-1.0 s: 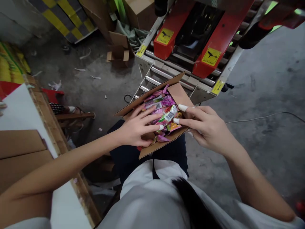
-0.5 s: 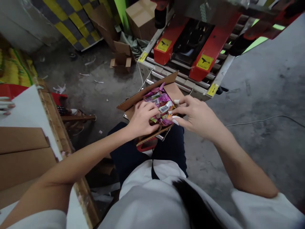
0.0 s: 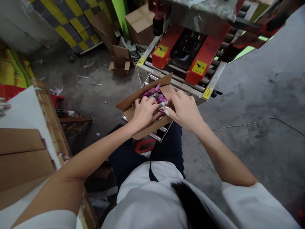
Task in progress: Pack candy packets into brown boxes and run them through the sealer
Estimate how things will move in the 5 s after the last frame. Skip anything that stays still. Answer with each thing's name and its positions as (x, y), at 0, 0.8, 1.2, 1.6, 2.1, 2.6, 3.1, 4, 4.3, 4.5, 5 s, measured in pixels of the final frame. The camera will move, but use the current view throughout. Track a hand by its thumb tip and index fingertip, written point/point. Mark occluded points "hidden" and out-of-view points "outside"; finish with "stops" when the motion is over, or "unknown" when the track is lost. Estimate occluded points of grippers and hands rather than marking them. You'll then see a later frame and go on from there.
brown cardboard box of candy packets: (150, 108) (152, 107) (152, 106) (152, 106) (155, 111) (157, 120) (156, 121) (155, 120) (156, 119) (158, 114) (175, 65)
left hand: (163, 111)/(157, 113) (157, 110)/(157, 111) (141, 77)/(141, 81) (148, 82)/(149, 97) (157, 104)/(157, 93) (161, 127)/(154, 107) (156, 106)/(155, 92) (163, 113)/(167, 101) (162, 111)/(166, 101) (165, 103)/(168, 94) (130, 116)/(130, 116)
right hand: (163, 105)/(167, 104) (163, 95)/(162, 96) (163, 95)/(159, 90) (152, 100)/(149, 100) (173, 93)/(170, 85) (169, 101)/(177, 86) (165, 104)/(167, 88) (167, 103)/(172, 86) (142, 148)/(144, 124) (145, 141)/(147, 117) (163, 80)/(170, 57)

